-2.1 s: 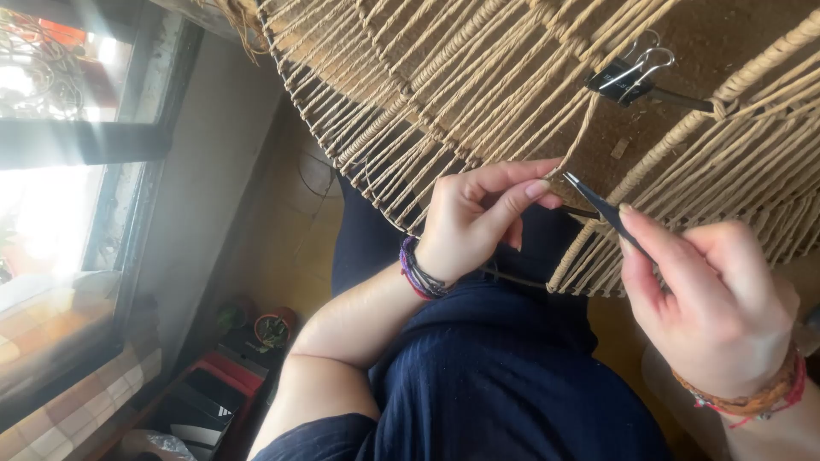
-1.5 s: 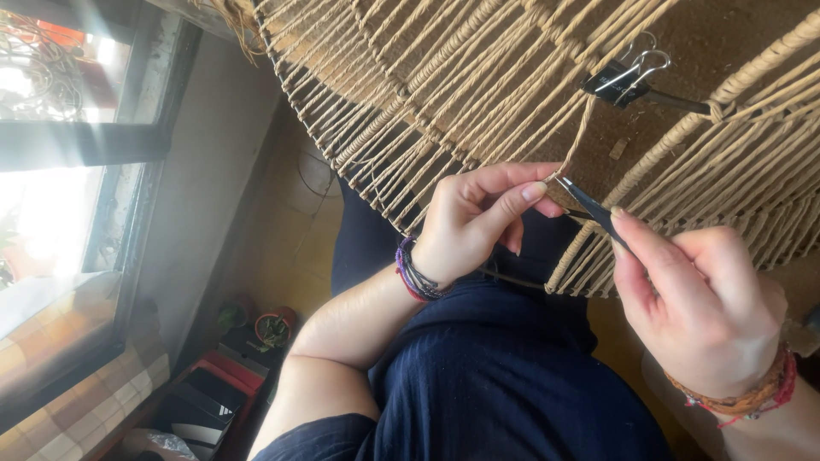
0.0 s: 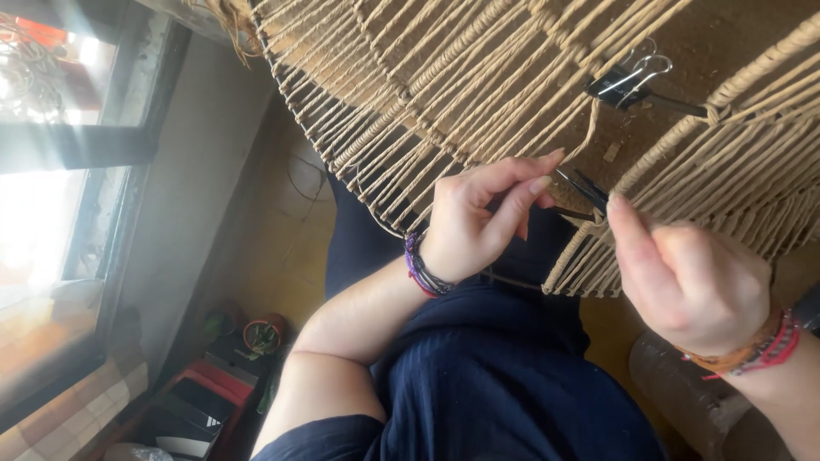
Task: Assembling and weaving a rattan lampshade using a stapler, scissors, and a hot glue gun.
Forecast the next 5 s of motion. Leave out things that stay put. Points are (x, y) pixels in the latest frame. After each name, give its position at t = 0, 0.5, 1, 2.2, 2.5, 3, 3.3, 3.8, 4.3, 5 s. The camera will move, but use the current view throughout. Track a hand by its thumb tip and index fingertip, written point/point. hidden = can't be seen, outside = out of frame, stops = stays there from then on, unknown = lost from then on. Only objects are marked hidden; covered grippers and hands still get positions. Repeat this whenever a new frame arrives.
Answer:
left hand: (538, 181)/(558, 161) (538, 182)/(558, 161) (536, 180)/(557, 162) (534, 180)/(550, 176) (535, 179)/(552, 166) (540, 178)/(558, 162) (537, 177)/(554, 161) (538, 176)/(554, 172) (538, 178)/(555, 161) (541, 177)/(558, 166)
right hand: (640, 221)/(615, 203) (628, 206)/(618, 202) (635, 223)/(612, 202) (609, 226)/(604, 198) (611, 224)/(609, 204) (609, 222)/(608, 199) (611, 216)/(610, 194) (609, 217)/(609, 195) (609, 218)/(606, 196) (625, 215)/(596, 197)

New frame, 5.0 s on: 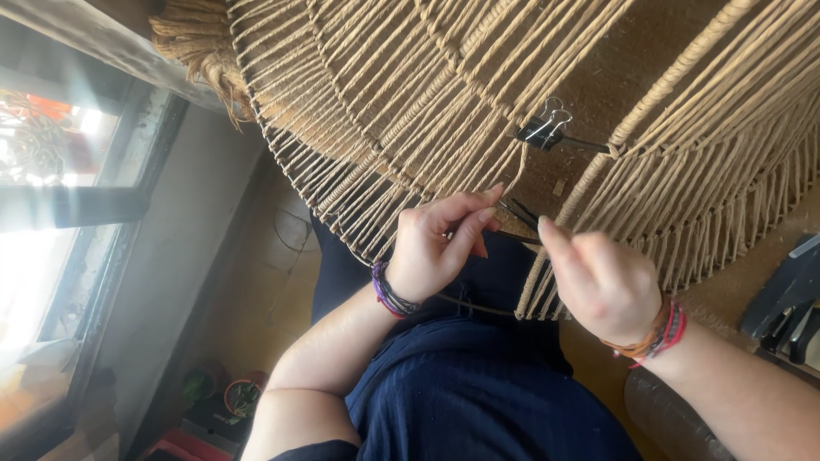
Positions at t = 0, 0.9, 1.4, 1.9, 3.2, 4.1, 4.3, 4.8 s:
black tweezers: (523, 215) (524, 215) (521, 212) (522, 219) outside hidden hidden hidden
grey-blue plier stapler: hidden hidden hidden hidden (816, 285) (755, 343) (705, 307) (569, 289)
loose tan weaving cord: (516, 178) (516, 180) (513, 178) (511, 183) (472, 198) (472, 198) (472, 198) (488, 191)
left hand: (489, 208)/(502, 199) (488, 208)/(501, 198) (486, 212)/(499, 194) (495, 215)/(494, 192) (794, 336)/(747, 290) (660, 332)/(685, 302) (623, 344)/(645, 298) (466, 224)/(469, 241)
right hand: (564, 237)/(539, 223) (562, 232)/(538, 224) (558, 231)/(544, 222) (550, 246)/(546, 226) outside (639, 351)/(655, 284) (617, 328)/(623, 283) (531, 332)/(521, 300)

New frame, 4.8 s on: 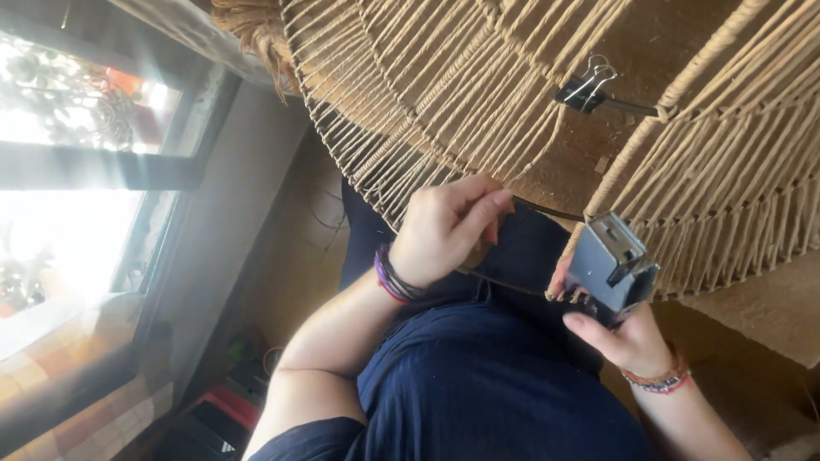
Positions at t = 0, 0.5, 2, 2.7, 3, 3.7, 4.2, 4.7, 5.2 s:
grey-blue plier stapler: (609, 269) (602, 242) (527, 220) (535, 219) (535, 226) (537, 223) (561, 229) (606, 231) (621, 222)
loose tan weaving cord: (529, 166) (526, 167) (530, 153) (540, 144) (538, 138) (538, 145) (531, 158) (541, 141) (539, 143)
left hand: (504, 195)/(506, 214) (520, 198)/(505, 175) (482, 152)/(489, 177) (488, 140)/(494, 161) (488, 134)/(492, 156) (489, 146)/(495, 167) (503, 175)/(503, 147) (501, 150)/(525, 152) (481, 175)/(513, 170)
right hand: (565, 312)/(557, 280) (626, 353)/(563, 269) (490, 243)/(504, 227) (490, 246)/(513, 204) (484, 258)/(527, 206) (493, 253)/(507, 225) (510, 255)/(511, 228) (544, 266)/(545, 228) (564, 268)/(578, 290)

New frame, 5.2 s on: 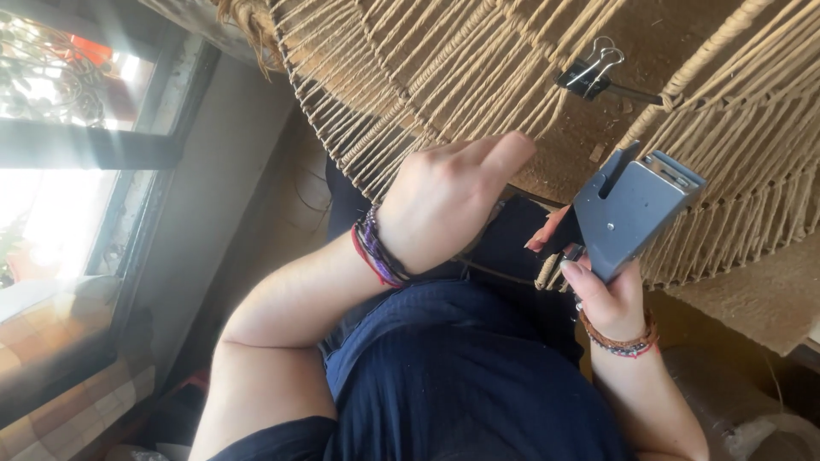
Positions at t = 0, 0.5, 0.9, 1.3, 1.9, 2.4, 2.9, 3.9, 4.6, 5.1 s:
grey-blue plier stapler: (628, 215) (616, 218) (589, 225) (536, 208) (528, 210) (537, 212) (541, 221) (578, 237) (641, 210) (633, 203)
loose tan weaving cord: (545, 129) (530, 145) (530, 149) (532, 125) (529, 108) (534, 111) (537, 110) (536, 133) stops
left hand: (483, 162)/(518, 159) (502, 143)/(486, 145) (500, 179)/(496, 175) (492, 139)/(497, 139) (483, 118)/(488, 130) (488, 127)/(496, 131) (488, 131)/(494, 128) (498, 162)/(513, 147) (495, 154)/(499, 149) (500, 154)/(506, 158)
right hand: (565, 261)/(578, 283) (563, 263)/(546, 235) (534, 257)/(528, 237) (505, 237)/(512, 219) (477, 228)/(497, 204) (489, 226)/(495, 212) (500, 231)/(512, 216) (527, 260)/(529, 229) (542, 230)/(543, 183) (533, 238)/(532, 188)

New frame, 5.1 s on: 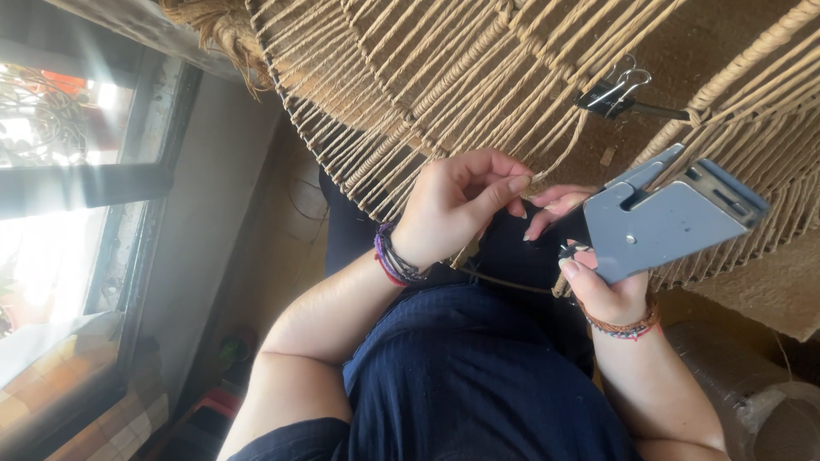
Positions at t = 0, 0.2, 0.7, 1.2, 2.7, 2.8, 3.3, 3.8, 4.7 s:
grey-blue plier stapler: (664, 224) (664, 210) (573, 255) (504, 267) (544, 232) (544, 236) (526, 221) (536, 220) (540, 227)
loose tan weaving cord: (556, 163) (556, 164) (548, 164) (549, 165) (552, 166) (553, 165) (556, 161) (563, 151) (552, 141)
left hand: (521, 181)/(528, 184) (519, 184)/(528, 185) (510, 185)/(518, 183) (516, 191)/(520, 195) (507, 175)/(509, 202) (509, 171)/(508, 201) (511, 180)/(508, 190) (512, 173)/(508, 183) (502, 171)/(499, 173)
right hand: (560, 262)/(553, 210) (575, 261)/(565, 200) (591, 204)/(552, 213) (534, 184)/(536, 179) (498, 258)/(514, 231) (493, 254)/(505, 233) (492, 250)/(489, 231) (507, 251)/(496, 228) (498, 244)/(523, 201)

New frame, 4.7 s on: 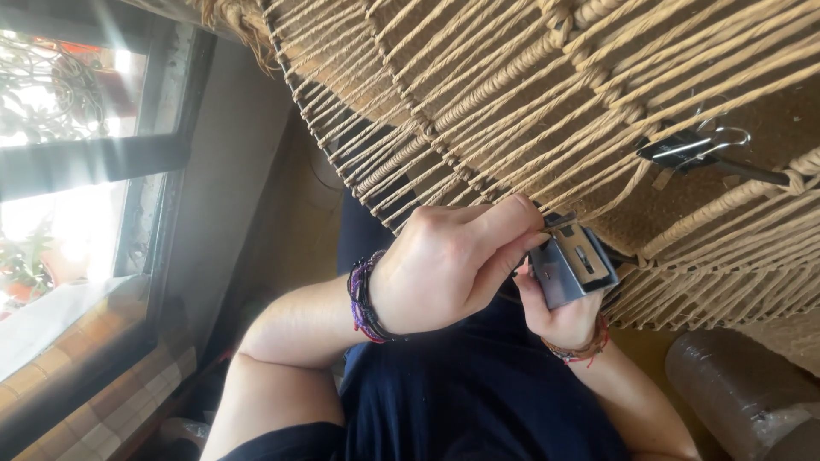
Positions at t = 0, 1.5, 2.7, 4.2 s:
grey-blue plier stapler: (570, 262) (752, 369) outside hidden
yellow and black pliers: hidden hidden outside (664, 275)
left hand: (532, 239)/(528, 237) (607, 298)/(594, 262) outside (572, 258)/(581, 237)
right hand: (520, 275)/(554, 229) (673, 387)/(680, 337) outside (684, 322)/(662, 271)

